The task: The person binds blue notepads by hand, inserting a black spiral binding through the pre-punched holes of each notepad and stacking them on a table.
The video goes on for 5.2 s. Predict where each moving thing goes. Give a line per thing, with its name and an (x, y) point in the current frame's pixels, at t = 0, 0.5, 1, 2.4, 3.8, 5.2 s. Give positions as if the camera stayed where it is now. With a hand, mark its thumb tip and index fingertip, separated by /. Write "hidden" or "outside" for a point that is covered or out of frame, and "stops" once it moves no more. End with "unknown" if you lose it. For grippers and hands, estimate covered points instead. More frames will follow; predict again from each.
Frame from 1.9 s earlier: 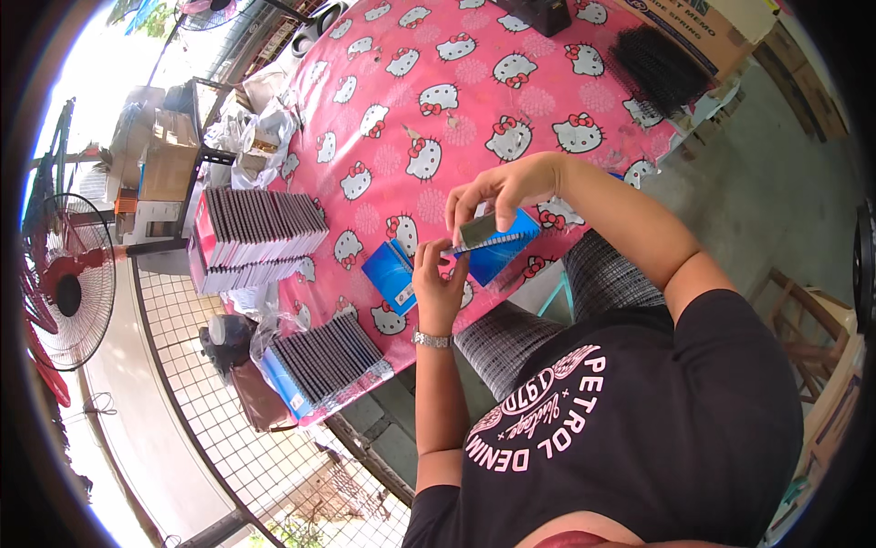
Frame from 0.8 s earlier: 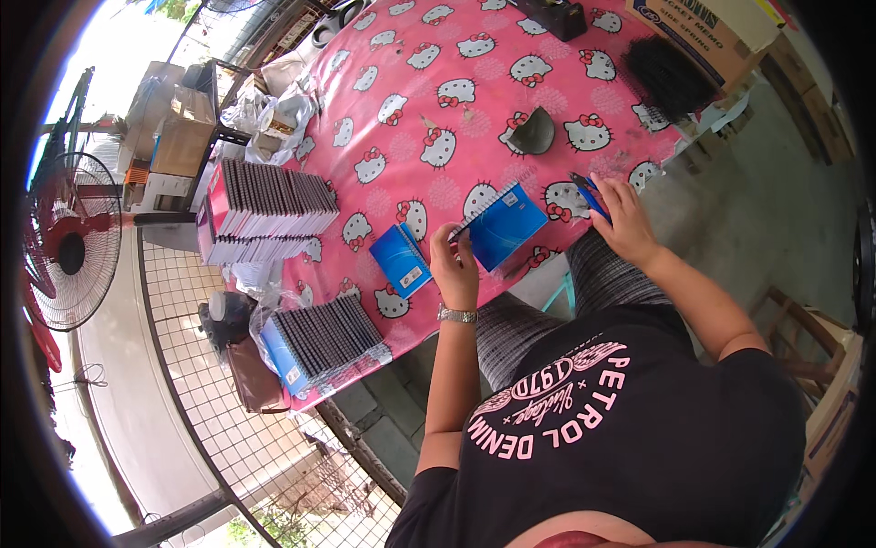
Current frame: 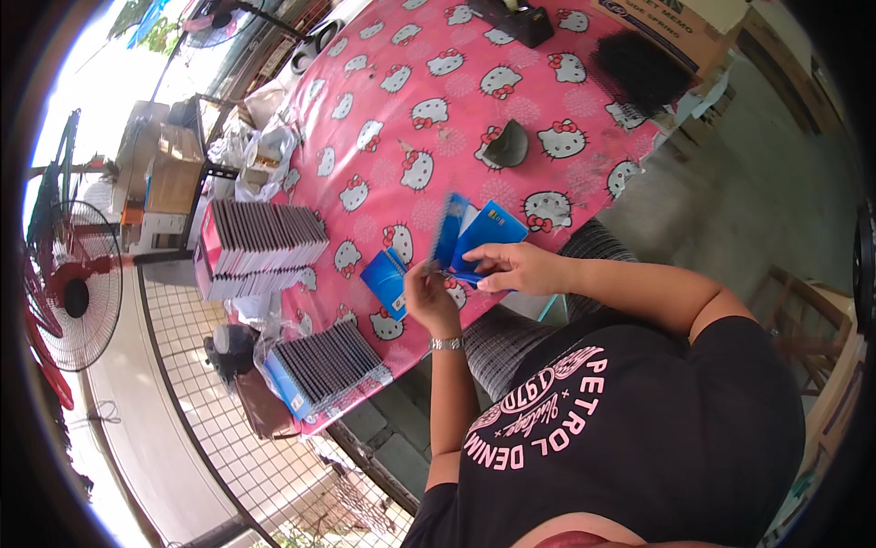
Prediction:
dark grey rubber pad: (506, 145) (506, 145) (506, 145) (483, 206) (459, 224) (510, 152)
blue-handled cutting pliers: (468, 273) (576, 180) (576, 180) (576, 180) (576, 180) (477, 290)
blue notepad: (449, 234) (395, 266) (393, 280) stops
blue notepad: (493, 233) (493, 233) (477, 246) (482, 240) (475, 242) (480, 232)
black spiral binding: hidden hidden (522, 158) (490, 240) (478, 238) (456, 224)
left hand: (420, 274)/(417, 267) (427, 276)/(408, 271) (471, 260)/(471, 241) (478, 248)/(464, 235) (457, 251)/(445, 239) (444, 262)/(439, 254)
right hand: (485, 292)/(468, 256) (593, 96)/(601, 96) (541, 170)/(525, 157) (506, 217)/(483, 205) (485, 231)/(451, 232) (490, 296)/(471, 262)

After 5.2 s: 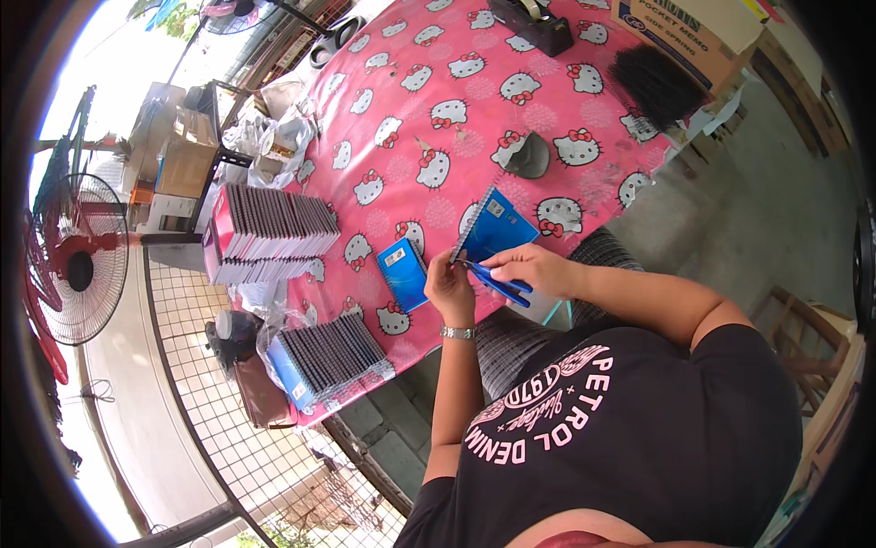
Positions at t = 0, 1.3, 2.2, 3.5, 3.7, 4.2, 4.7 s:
dark grey rubber pad: (528, 156) (528, 156) (528, 156) (496, 228) (481, 228) (473, 225) (535, 155)
blue-handled cutting pliers: (497, 281) (592, 198) stops
blue notepad: (495, 232) (405, 271) stops
black spiral binding: (472, 222) (426, 262) (426, 262) hidden hidden hidden hidden
black spiral binding: hidden (528, 219) (521, 233) (494, 239) (489, 242) (488, 247) (478, 230)
left hand: (457, 258)/(453, 250) (489, 245)/(484, 231) (507, 238)/(499, 221) (467, 255)/(456, 243) (464, 257)/(458, 246) (464, 257)/(453, 245) (458, 248)/(451, 243)
right hand: (501, 294)/(485, 259) (525, 223)/(514, 215) (515, 230)/(507, 209) (508, 235)/(480, 229) (500, 240)/(473, 237) (486, 242)/(467, 231) (558, 203)/(558, 155)

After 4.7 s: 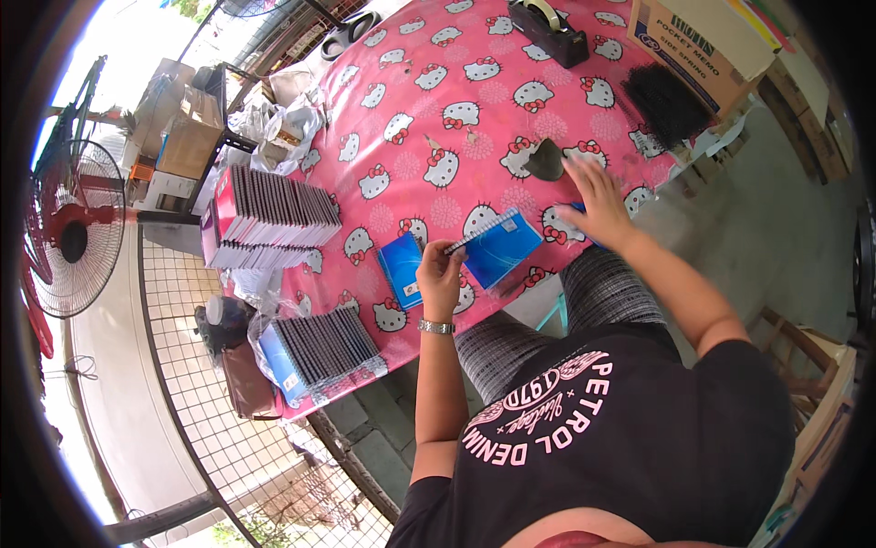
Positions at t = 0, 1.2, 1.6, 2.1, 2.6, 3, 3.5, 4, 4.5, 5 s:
dark grey rubber pad: (545, 160) (545, 160) (545, 160) (545, 160) (545, 160) (545, 160) (521, 224) (513, 212) (502, 220) (499, 202)
blue-handled cutting pliers: (576, 210) (581, 215) (603, 203) stops
blue notepad: (490, 238) (398, 267) (405, 269) stops
blue notepad: (505, 255) (505, 255) (515, 237) (500, 236) (500, 235) (507, 232) (502, 239) (502, 238) (493, 238) (488, 235)
black spiral binding: (483, 232) (418, 260) stops
black spiral binding: hidden hidden (622, 110) (529, 220) (515, 229) (521, 233) (507, 240) (506, 238) (494, 235) (486, 234)
left hand: (460, 248)/(453, 243) (390, 287)/(386, 289) (509, 260)/(503, 245) (487, 248)/(486, 231) (497, 240)/(489, 229) (506, 242)/(500, 228) (494, 245)/(480, 233) (503, 247)/(484, 231) (482, 246)/(466, 232) (472, 241)/(461, 233)
right hand: (561, 211)/(566, 164) (568, 227)/(567, 198) (616, 116)/(617, 112) (531, 224)/(518, 210) (525, 231)/(509, 220) (519, 243)/(505, 218) (539, 235)/(503, 229) (527, 227)/(503, 218) (516, 231)/(492, 224) (504, 221)/(488, 205)

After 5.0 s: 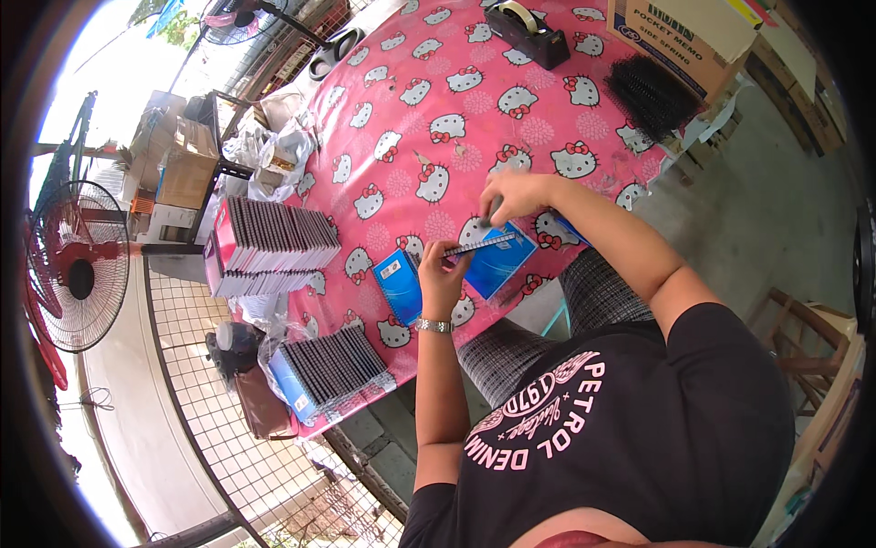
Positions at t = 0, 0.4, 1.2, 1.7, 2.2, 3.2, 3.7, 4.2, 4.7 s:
dark grey rubber pad: (490, 212) (533, 164) stops
blue-handled cutting pliers: (567, 226) (568, 226) (492, 293) (592, 209) stops
blue notepad: (482, 247) (494, 249) (495, 243) (404, 284) stops
black spiral binding: (482, 244) (477, 228) (475, 233) (446, 253) (417, 275) stops
black spiral binding: hidden hidden hidden hidden (589, 132) (537, 232) (533, 230) (521, 237) (518, 248)
left hand: (468, 252)/(457, 245) (453, 253)/(454, 250) (454, 265)/(450, 255) (414, 251)/(402, 235) (513, 273)/(515, 255) (499, 267)/(501, 236) (480, 256)/(487, 231) (500, 251)/(497, 243) (506, 254)/(501, 240)
right hand: (498, 230)/(481, 215) (573, 244)/(569, 204) (491, 288)/(478, 273) (608, 118)/(614, 116) (590, 134)/(582, 130) (540, 235)/(532, 227) (537, 234)/(528, 224) (533, 238)/(517, 232) (529, 249)/(516, 237)

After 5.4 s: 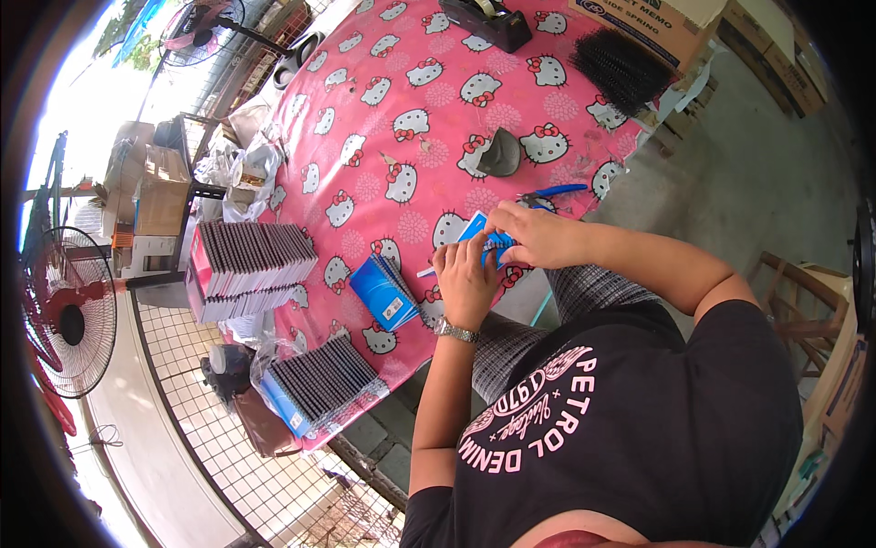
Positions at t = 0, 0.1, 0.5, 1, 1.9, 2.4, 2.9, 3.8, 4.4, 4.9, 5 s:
dark grey rubber pad: (500, 153) (500, 153) (485, 197) (496, 245) (462, 243) (469, 207) (499, 163) stops
blue-handled cutting pliers: (552, 195) (552, 195) (552, 195) (552, 195) (552, 195) (552, 195) (530, 254) (542, 215) (554, 202) stops
blue notepad: (474, 247) (474, 248) (475, 259) (473, 257) (470, 267) (466, 263) (471, 249) (372, 297) stops
blue notepad: hidden hidden (460, 264) (460, 264) (460, 264) (460, 264) (460, 264) (460, 264) (462, 254) (440, 266) (444, 264)
black spiral binding: (497, 247) (494, 248) (490, 256) (485, 256) (471, 266) (468, 260) (450, 232) (388, 286) stops
black spiral binding: hidden hidden hidden hidden hidden hidden hidden hidden (607, 70) (499, 197) (493, 225)
left hand: (492, 253)/(482, 237) (489, 255)/(481, 240) (483, 263)/(470, 255) (477, 264)/(462, 253) (453, 274)/(443, 259) (450, 268)/(439, 256) (434, 263)/(431, 257) (377, 326)/(362, 330) (489, 275)/(485, 260) (484, 241)/(463, 241) (487, 243)/(467, 244)
right hand: (501, 250)/(491, 231) (495, 239)/(486, 219) (498, 219)/(482, 206) (518, 253)/(485, 250) (480, 263)/(452, 257) (482, 221)/(459, 206) (540, 256)/(534, 215) (560, 196)/(560, 172) (601, 84)/(598, 76) (515, 209)/(496, 198) (507, 235)/(490, 225)

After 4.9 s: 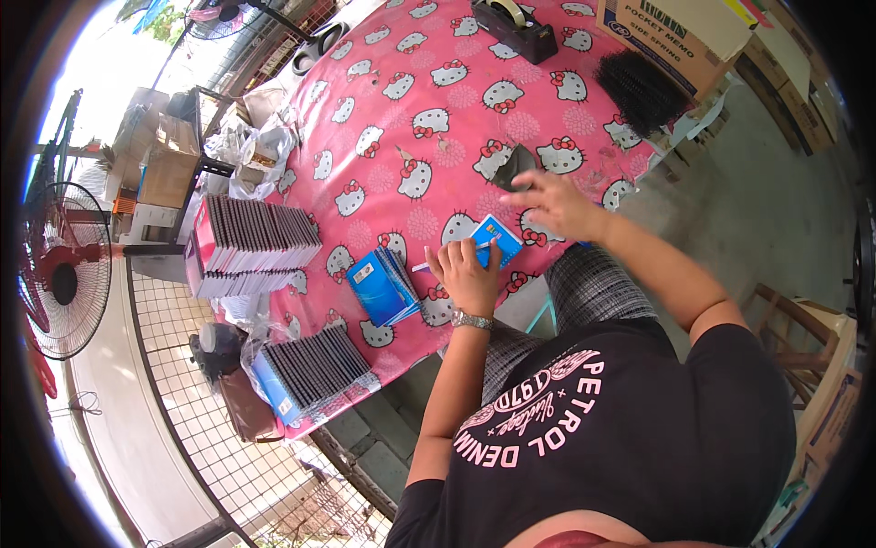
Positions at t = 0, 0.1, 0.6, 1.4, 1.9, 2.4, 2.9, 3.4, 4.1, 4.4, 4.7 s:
dark grey rubber pad: (516, 167) (516, 167) (516, 167) (516, 167) (493, 226) (487, 242) (465, 233) (475, 186) (513, 161) stops
blue-handled cutting pliers: (574, 208) (574, 208) (574, 208) (574, 208) (574, 208) (574, 208) (574, 208) (574, 208) (474, 284) (467, 284) (489, 296)
black spiral binding: (513, 201) (504, 228) (498, 244) (497, 249) (487, 254) (479, 254) (472, 255) (467, 253) (460, 235) stops
left hand: (494, 243)/(473, 241) (496, 246)/(477, 244) (494, 247)/(478, 246) (487, 259)/(481, 245) (484, 263)/(469, 252) (458, 266)/(448, 254) (451, 271)/(441, 259) (447, 264)/(437, 256) (446, 263)/(441, 259) (447, 269)/(441, 261) (435, 275)/(430, 265)
right hand: (528, 214)/(510, 202) (517, 239)/(502, 228) (509, 240)/(502, 241) (498, 250)/(492, 232) (505, 245)/(480, 236) (508, 253)/(475, 250) (481, 249)/(455, 240) (484, 200)/(473, 186) (489, 296)/(479, 262) (478, 292)/(465, 265) (475, 286)/(467, 284)

